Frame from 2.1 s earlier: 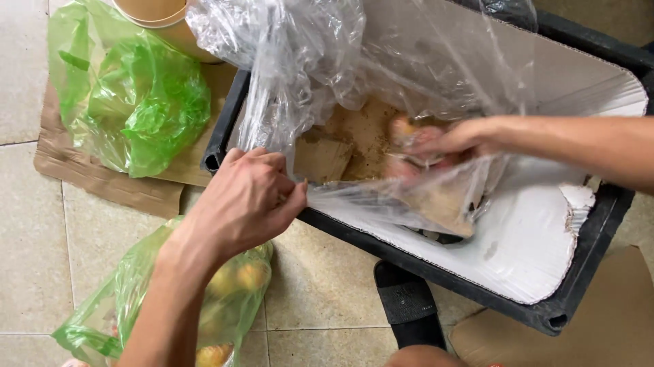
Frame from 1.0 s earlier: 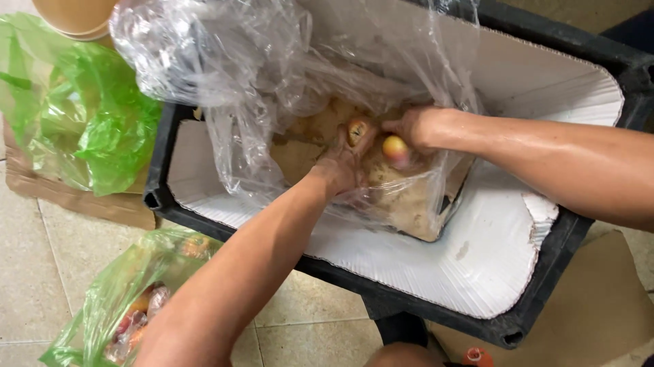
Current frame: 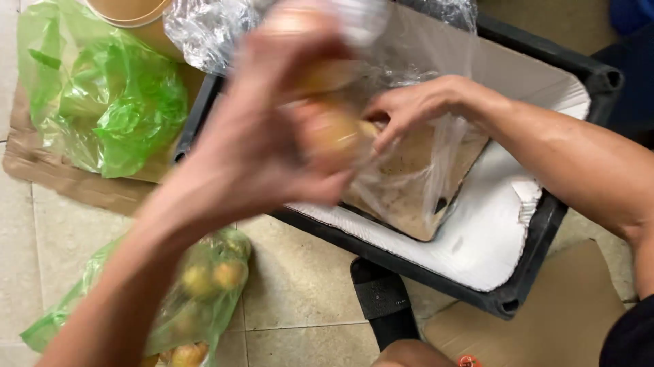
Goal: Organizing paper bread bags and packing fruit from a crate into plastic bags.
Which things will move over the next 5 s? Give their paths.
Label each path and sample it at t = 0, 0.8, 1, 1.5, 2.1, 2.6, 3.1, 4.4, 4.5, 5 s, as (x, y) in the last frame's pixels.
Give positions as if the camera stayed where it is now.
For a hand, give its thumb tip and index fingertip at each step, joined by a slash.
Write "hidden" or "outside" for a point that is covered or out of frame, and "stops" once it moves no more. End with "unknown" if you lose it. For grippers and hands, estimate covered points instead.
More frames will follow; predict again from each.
green plastic bag of fruit: (169, 301) (169, 301) (169, 301) (169, 301) (136, 313) (144, 305) (149, 298) (138, 330) (135, 319) (138, 325)
handful of wrapped orange-yellow fruit: (322, 107) outside outside (141, 325) (119, 283) (127, 304) (127, 304) hidden hidden hidden
handful of wrapped red-yellow fruit: (370, 131) outside outside hidden hidden (111, 288) (124, 289) hidden hidden hidden
left hand: (338, 184)/(337, 53) outside outside outside/(62, 327) (149, 311)/(108, 272) (98, 351)/(69, 331) outside outside outside outside
right hand: (375, 154)/(364, 137) outside outside (141, 277)/(165, 248) (74, 343)/(72, 273) (89, 317)/(89, 235) (160, 313)/(161, 286) (50, 337)/(57, 315) (65, 307)/(66, 276) (42, 330)/(102, 312)

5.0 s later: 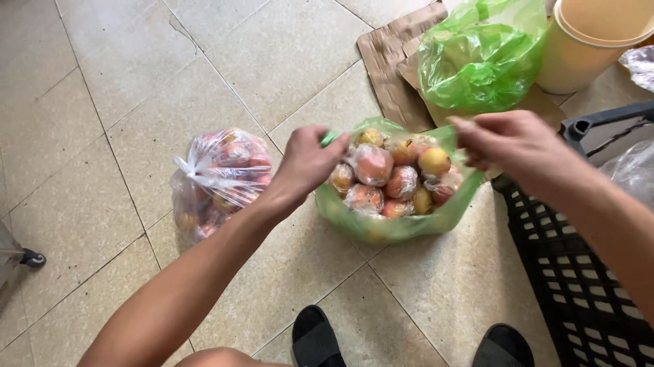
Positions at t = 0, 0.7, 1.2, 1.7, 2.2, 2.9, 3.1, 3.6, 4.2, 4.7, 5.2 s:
green plastic bag of fruit: (396, 181) (369, 227) (361, 196) (381, 198) (370, 189) (379, 187) (379, 187) (368, 190) (383, 195) stops
left hand: (345, 139)/(342, 153) (394, 124)/(395, 131) (334, 148)/(361, 159) (366, 165)/(357, 167) (362, 165)/(367, 167) (362, 154)/(347, 152) (357, 161)/(341, 161) (370, 179)/(376, 165) (365, 159)/(366, 163) (357, 162)/(369, 155) (362, 179)/(364, 176)
right hand: (453, 125)/(454, 152) (351, 165)/(344, 178) (352, 165)/(347, 173) (368, 134)/(376, 139) (363, 188)/(365, 162) (400, 229)/(400, 239) (408, 249)/(408, 250) (376, 168)/(382, 158) (374, 169)/(365, 177) (361, 168)/(363, 184) (374, 176)/(375, 165)

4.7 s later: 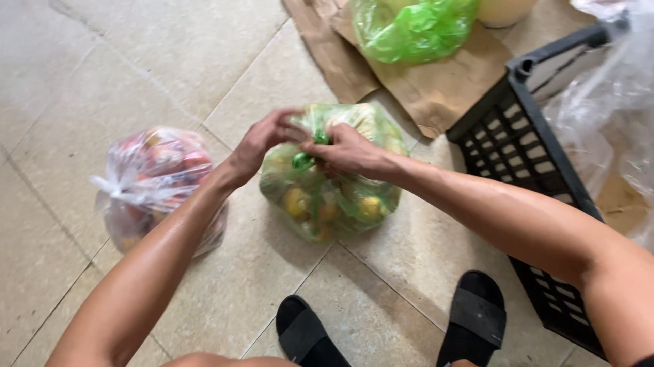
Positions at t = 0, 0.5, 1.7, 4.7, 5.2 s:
left hand: (296, 141)/(308, 129) (308, 156)/(310, 152) (111, 183)/(85, 198) unknown
right hand: (303, 146)/(310, 163) (319, 153)/(317, 140) (314, 182)/(318, 159) unknown

